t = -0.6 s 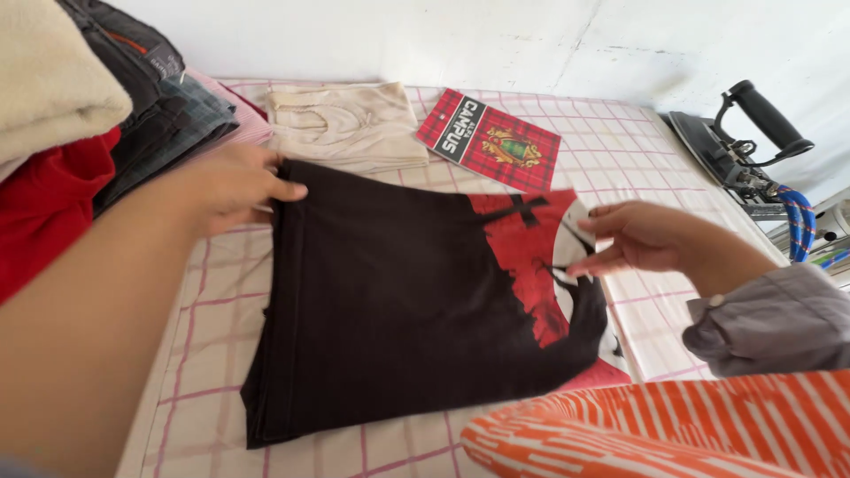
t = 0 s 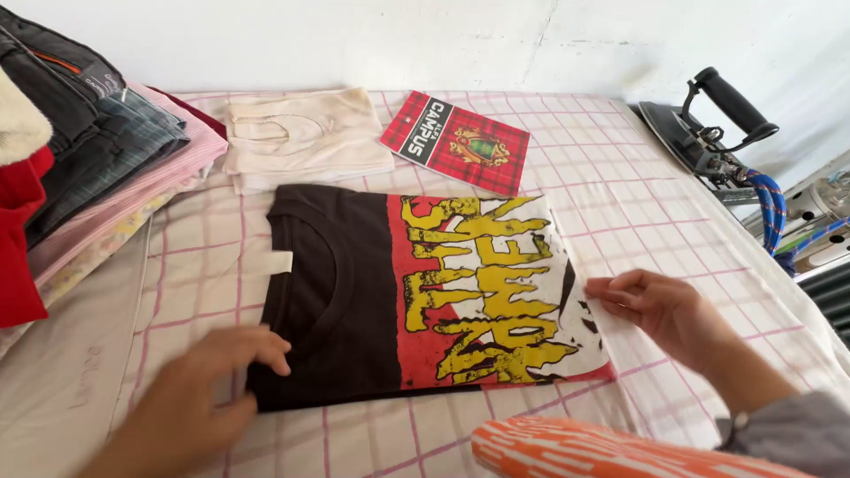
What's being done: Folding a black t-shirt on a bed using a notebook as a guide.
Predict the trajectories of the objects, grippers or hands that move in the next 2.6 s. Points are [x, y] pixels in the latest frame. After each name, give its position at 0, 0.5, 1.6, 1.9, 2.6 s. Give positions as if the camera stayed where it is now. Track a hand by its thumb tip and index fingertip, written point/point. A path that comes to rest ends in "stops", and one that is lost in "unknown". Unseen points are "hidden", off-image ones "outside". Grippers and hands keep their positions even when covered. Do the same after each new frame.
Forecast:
black t-shirt with red and yellow print: [432, 295] [434, 296] outside outside outside
left hand: [240, 386]/[267, 360] [319, 328]/[258, 326] unknown
right hand: [642, 292]/[619, 284] [567, 275]/[566, 279] outside [137, 51]/[141, 72] outside

